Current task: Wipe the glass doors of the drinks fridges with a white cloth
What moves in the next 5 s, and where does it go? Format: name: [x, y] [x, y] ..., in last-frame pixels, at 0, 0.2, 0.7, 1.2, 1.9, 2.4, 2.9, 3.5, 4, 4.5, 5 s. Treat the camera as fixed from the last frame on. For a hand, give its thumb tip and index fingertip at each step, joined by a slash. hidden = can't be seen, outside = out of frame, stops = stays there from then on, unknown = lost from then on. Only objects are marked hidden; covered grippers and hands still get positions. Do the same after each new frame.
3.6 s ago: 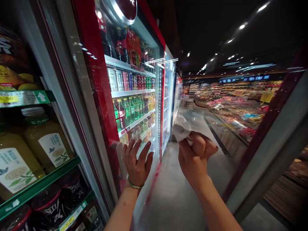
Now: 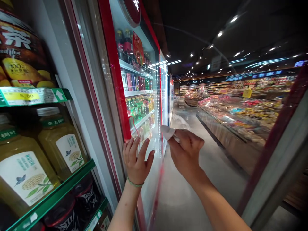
white cloth: [167, 133] [166, 121] [149, 129] [150, 132] [137, 128] [133, 134] [139, 125] [128, 140] [136, 144] [143, 138] [139, 152]
left hand: [151, 150]/[148, 140] [151, 150]/[148, 140] [150, 151]/[147, 141] [147, 153]/[143, 143] [145, 155]/[143, 146] [144, 160]/[144, 150] [128, 160]/[130, 151] [119, 151]/[111, 142] [120, 155]/[114, 146] [119, 155]/[121, 149] [119, 156]/[124, 150]
right hand: [174, 135]/[163, 133] [171, 131]/[161, 126] [162, 132]/[153, 131] [159, 133]/[150, 132] [149, 132]/[141, 131] [142, 134]/[136, 134] [145, 131]/[137, 130] [137, 142]/[130, 142] [143, 147]/[137, 148] [149, 146]/[142, 146] [148, 152]/[142, 153]

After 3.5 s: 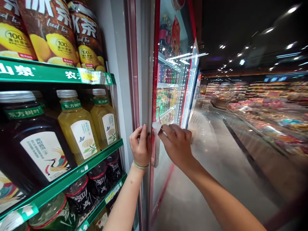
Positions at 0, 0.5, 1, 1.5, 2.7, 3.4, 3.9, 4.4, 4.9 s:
white cloth: [157, 128] [164, 133] [173, 128] [166, 141] [192, 136] [201, 140] [202, 138] [194, 144] [197, 142]
left hand: [149, 136]/[146, 125] [148, 139]/[147, 130] [148, 139]/[151, 134] [148, 140]/[153, 135] [164, 147]/[171, 143] stops
right hand: [166, 131]/[160, 130] [171, 137]/[164, 137] [178, 137]/[171, 136] [175, 143]/[169, 142] [196, 142]/[186, 139] [207, 147]/[194, 141] [210, 147]/[198, 142] [205, 149]/[193, 144] [204, 148]/[192, 143]

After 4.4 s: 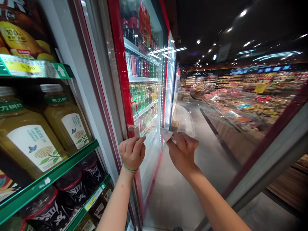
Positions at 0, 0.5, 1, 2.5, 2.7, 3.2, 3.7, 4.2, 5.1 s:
white cloth: [167, 135] [169, 132] [159, 127] [135, 130] [143, 129] [136, 132] [154, 132] [166, 128] [194, 139]
left hand: [140, 142]/[145, 138] [139, 142]/[144, 138] [139, 142]/[144, 139] [123, 138]/[122, 133] [123, 139]/[122, 133] [122, 139]/[125, 134] [125, 140]/[129, 134] [146, 140]/[150, 133] [175, 145]/[177, 135]
right hand: [176, 138]/[165, 135] [174, 137]/[164, 134] [167, 134]/[158, 132] [146, 133]/[141, 133] [146, 132]/[141, 133] [146, 135]/[141, 136] [159, 135]/[152, 136] [171, 136]/[162, 134] [200, 142]/[189, 137]

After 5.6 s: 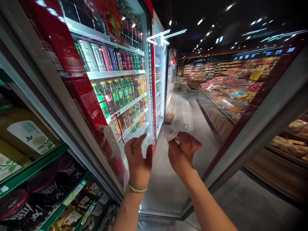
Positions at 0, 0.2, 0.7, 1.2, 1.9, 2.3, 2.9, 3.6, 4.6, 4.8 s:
white cloth: [170, 135] [166, 139] [181, 138] [189, 134] [204, 131] [211, 127] [218, 134] [221, 132] [216, 130] [199, 129]
left hand: [150, 146]/[145, 135] [154, 146]/[151, 135] [160, 145]/[161, 135] [169, 144]/[172, 134] [180, 141]/[182, 131] [183, 140]/[185, 131] [185, 139]/[189, 130] [185, 139]/[188, 131] [181, 141]/[187, 132] [178, 141]/[183, 132]
right hand: [174, 141]/[163, 134] [174, 142]/[163, 137] [185, 143]/[175, 136] [190, 142]/[182, 136] [201, 139]/[195, 130] [207, 135]/[201, 127] [218, 137]/[213, 127] [218, 137]/[216, 124] [209, 137]/[206, 126] [202, 137]/[197, 129]

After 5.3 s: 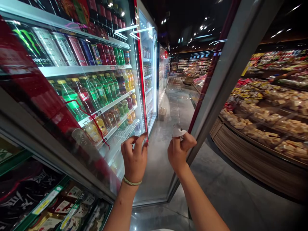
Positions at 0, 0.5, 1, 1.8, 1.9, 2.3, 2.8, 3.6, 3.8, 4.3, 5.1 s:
white cloth: [178, 132] [157, 135] [164, 136] [163, 137] [151, 140] [145, 140] [148, 136] [151, 135] [134, 143] [136, 136] [123, 139]
left hand: [144, 143]/[145, 134] [141, 143]/[142, 134] [137, 143]/[137, 135] [132, 146]/[131, 137] [131, 146]/[130, 137] [126, 146]/[125, 138] [125, 146]/[123, 138] [120, 146]/[119, 138] [119, 146]/[118, 138] [113, 147]/[112, 139] [95, 148]/[92, 141]
right hand: [173, 138]/[167, 129] [164, 140]/[156, 134] [163, 143]/[155, 137] [160, 144]/[151, 138] [155, 145]/[148, 140] [151, 144]/[143, 140] [151, 145]/[142, 140] [149, 143]/[140, 139] [141, 146]/[132, 143] [139, 145]/[129, 142] [127, 149]/[115, 143]

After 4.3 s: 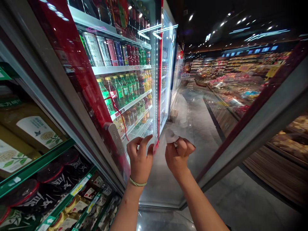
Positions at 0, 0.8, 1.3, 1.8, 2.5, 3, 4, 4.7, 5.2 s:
white cloth: [171, 136] [159, 138] [165, 143] [152, 145] [148, 146] [139, 146] [137, 147] [142, 144] [139, 149]
left hand: [149, 144]/[151, 136] [133, 144]/[132, 137] [132, 145]/[131, 138] [131, 146]/[130, 138] [126, 147]/[124, 139] [123, 148]/[121, 139] [118, 148]/[116, 139] stops
right hand: [174, 145]/[166, 141] [161, 148]/[151, 140] [161, 149]/[154, 142] [157, 149]/[151, 144] [151, 150]/[142, 144] [147, 152]/[136, 147] [138, 149]/[131, 143] [141, 147]/[135, 143] [145, 151]/[135, 147]

